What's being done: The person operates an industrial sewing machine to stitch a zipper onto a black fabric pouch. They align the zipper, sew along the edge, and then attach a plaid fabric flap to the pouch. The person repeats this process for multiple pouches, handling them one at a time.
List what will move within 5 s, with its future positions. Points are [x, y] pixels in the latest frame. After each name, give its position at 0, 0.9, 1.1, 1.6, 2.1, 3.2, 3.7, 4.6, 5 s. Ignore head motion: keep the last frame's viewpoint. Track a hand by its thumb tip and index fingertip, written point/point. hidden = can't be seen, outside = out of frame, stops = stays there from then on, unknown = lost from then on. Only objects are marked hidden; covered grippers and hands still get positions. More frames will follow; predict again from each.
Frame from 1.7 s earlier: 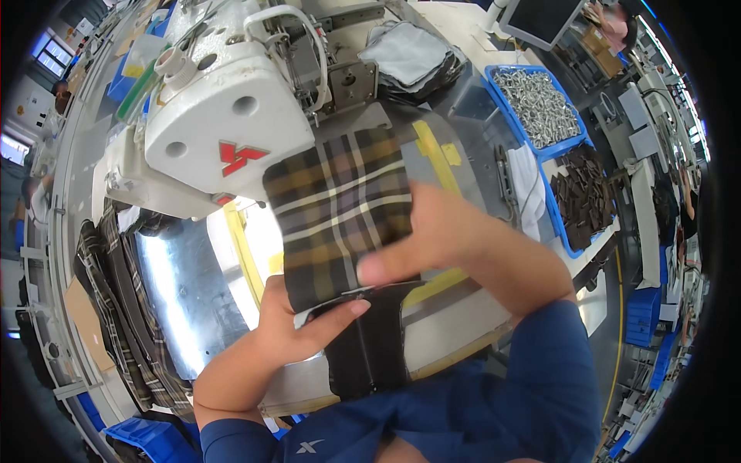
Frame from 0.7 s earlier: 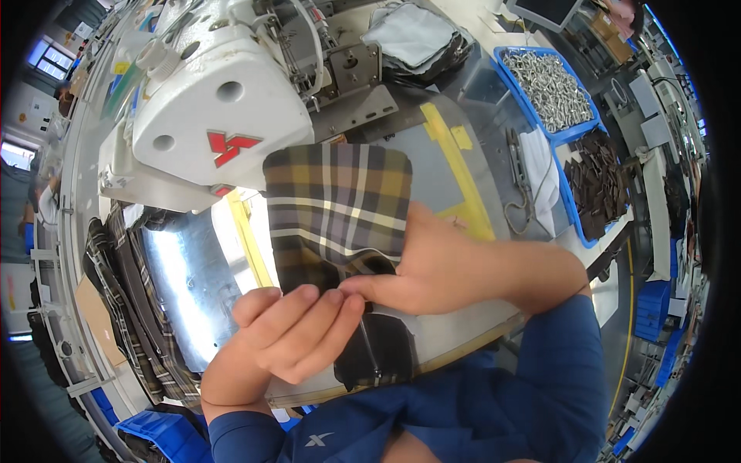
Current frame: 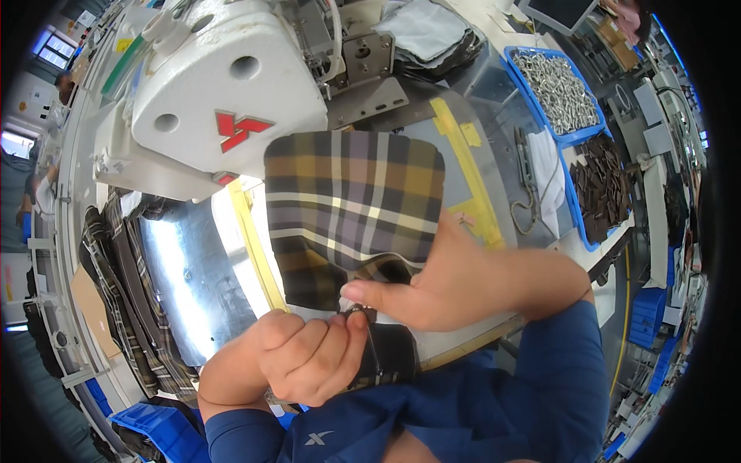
plaid fabric flap: [350, 214] [342, 242] [339, 242] [329, 264] [334, 278] [328, 283] [330, 253] hidden hidden
black zipper panel: [384, 351] [369, 351] [374, 357] [371, 360] [368, 353] [360, 374] [359, 348] [381, 273] [389, 263]
left hand: [344, 320]/[355, 321] [332, 312]/[338, 329] [339, 319]/[343, 331] [337, 327]/[337, 343] [345, 327]/[345, 327] [329, 343]/[322, 346] [340, 357]/[337, 306] [360, 235]/[333, 201] [382, 263]/[353, 187]
right hand: [354, 289]/[357, 251] [399, 278]/[375, 260] [387, 288]/[378, 273] [377, 305]/[370, 291] [383, 315]/[368, 298] [391, 350]/[375, 338] [387, 314]/[365, 291] [368, 185]/[376, 174] [363, 170]/[372, 154]

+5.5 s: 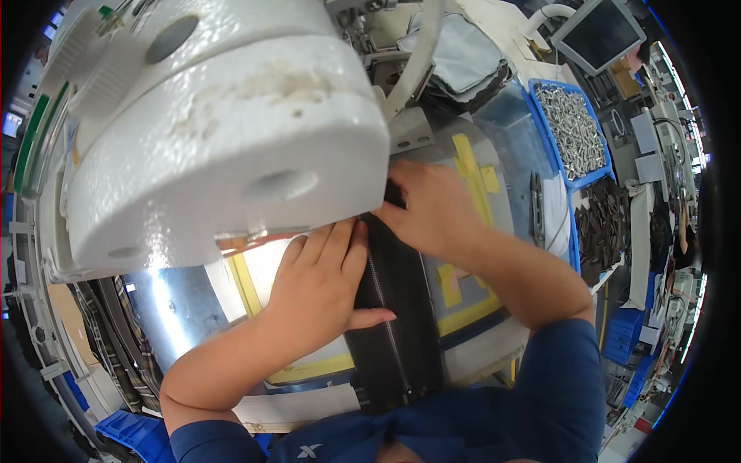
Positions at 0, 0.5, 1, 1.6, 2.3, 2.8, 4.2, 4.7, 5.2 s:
black zipper panel: [391, 303] [394, 319] [396, 322] [383, 304] [387, 306] [396, 317] [388, 312] [367, 319] [361, 322]
small brown tab: hidden hidden hidden [579, 220] [415, 201] hidden hidden hidden hidden
left hand: [384, 317]/[359, 228] [384, 315]/[362, 233] [380, 315]/[359, 229] [365, 303]/[347, 223] [383, 308]/[369, 247] [390, 312]/[376, 262] [367, 294]/[350, 230] [365, 295]/[329, 229] [365, 298]/[327, 238]
right hand: [376, 203]/[396, 190] [374, 261]/[371, 231] [375, 271]/[375, 236] [579, 231]/[582, 217] [437, 218]/[434, 199] [390, 243]/[375, 219] [384, 242]/[375, 224] [358, 240]/[351, 222] [358, 244]/[345, 225]

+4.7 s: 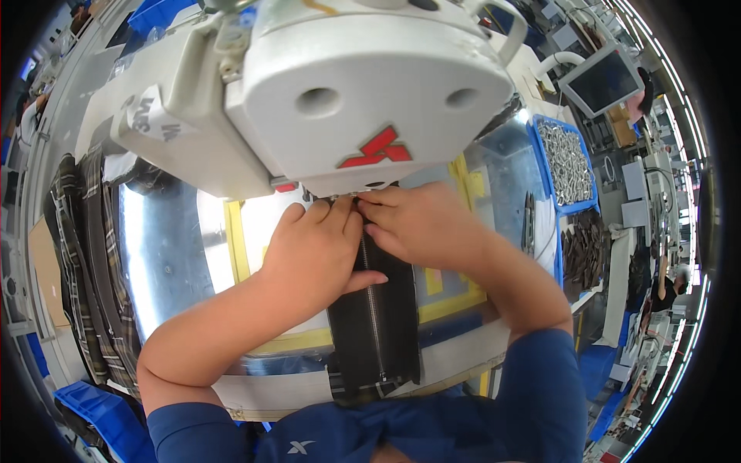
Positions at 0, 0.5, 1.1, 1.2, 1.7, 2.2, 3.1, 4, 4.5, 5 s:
black zipper panel: [373, 303] [368, 305] [368, 304] [367, 303] [381, 304] [391, 290] [397, 301] stops
small metal ring: hidden hidden hidden hidden hidden [550, 158] [379, 216] [387, 214] hidden hidden
left hand: [372, 281]/[348, 213] [372, 283]/[345, 221] [370, 285]/[343, 219] [370, 284]/[342, 218] [364, 289]/[350, 212] [376, 281]/[370, 226] [375, 282]/[378, 225] [377, 283]/[375, 217] stops
right hand: [374, 227]/[369, 211] [374, 231]/[364, 212] [378, 237]/[364, 211] [378, 237]/[364, 211] [378, 234]/[369, 215] [549, 164]/[546, 154] [399, 221]/[390, 213] [396, 198]/[391, 189] [405, 228]/[390, 201] [399, 220]/[391, 203]

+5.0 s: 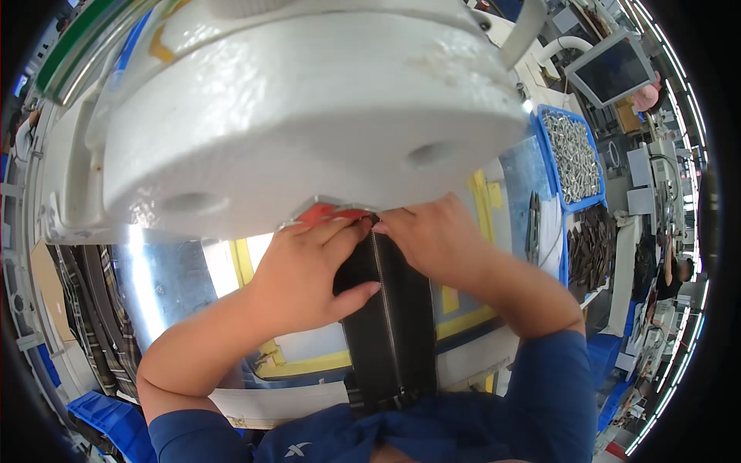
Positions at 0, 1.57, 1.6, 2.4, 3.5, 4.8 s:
black zipper panel: [389, 315] [365, 318] [364, 318] [366, 330] [364, 335] [360, 308]
left hand: [366, 291]/[364, 226] [356, 281]/[334, 229] [357, 281]/[334, 229] [375, 314]/[331, 225] [366, 302]/[333, 216] [107, 142]/[103, 145]
right hand: [392, 229]/[383, 211] [365, 228]/[361, 219] [363, 230]/[360, 219] [356, 282]/[357, 215] [349, 277]/[357, 214] [339, 265]/[354, 202]

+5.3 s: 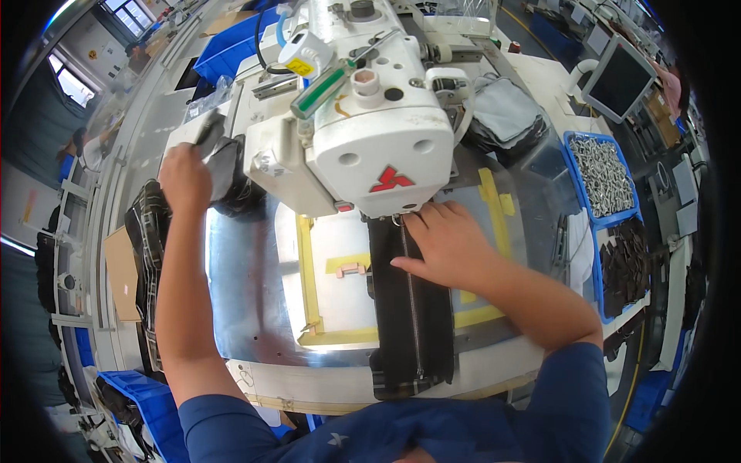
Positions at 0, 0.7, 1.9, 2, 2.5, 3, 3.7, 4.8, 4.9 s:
black zipper panel: [412, 303] [416, 321] stops
gray-lined zippered pouch piece: [210, 134] [410, 290] [409, 292] [409, 292] [411, 296] [411, 296] [405, 286] [388, 262] [389, 262]
left hand: [196, 148]/[192, 154] [388, 305]/[386, 243] [391, 263]/[394, 254] [393, 263]/[396, 254] [392, 262]/[395, 255] [394, 263]/[395, 256] [377, 246]/[369, 242] [361, 222]/[356, 205] [360, 222]/[357, 205]
right hand: [401, 261]/[414, 219] [422, 279]/[415, 254] [419, 262]/[416, 251] [415, 263]/[414, 252] [417, 259]/[415, 254] [415, 251]/[418, 250] [412, 235]/[419, 232] [406, 211]/[417, 211] [405, 209]/[416, 210]

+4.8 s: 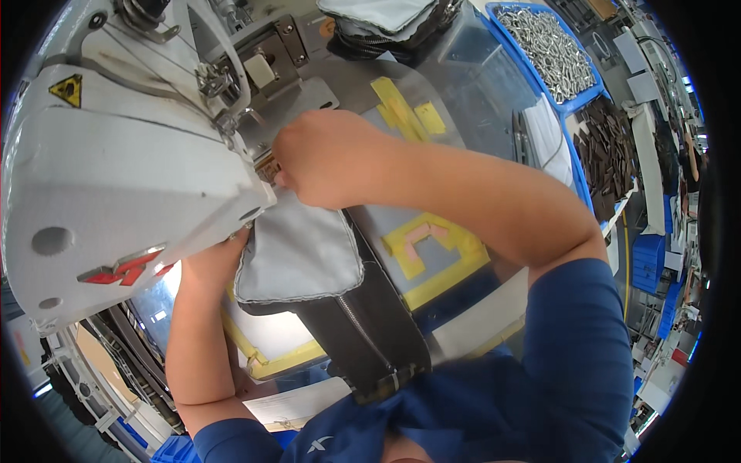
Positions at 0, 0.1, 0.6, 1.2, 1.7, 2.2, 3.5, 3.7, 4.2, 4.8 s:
gray-lined zippered pouch piece: [299, 249] [300, 250] [306, 250] [310, 244] [311, 239] [307, 238] [315, 228] [316, 225] [304, 234] [308, 231]
left hand: [250, 212]/[235, 195] [249, 212]/[235, 195] [254, 213]/[243, 194] [254, 217]/[241, 201] [251, 212]/[243, 194] [243, 216]/[237, 196] [316, 299]/[306, 259] [311, 297]/[308, 253] [309, 296]/[305, 243] [308, 303]/[310, 253]
right hand: [289, 182]/[306, 172] [287, 180]/[305, 171] [306, 177]/[311, 171] [295, 174]/[319, 167] [302, 172]/[319, 165] [303, 174]/[319, 167] [315, 168]/[294, 157] [328, 181]/[314, 159] [296, 171]/[280, 159] [315, 172]/[297, 161]

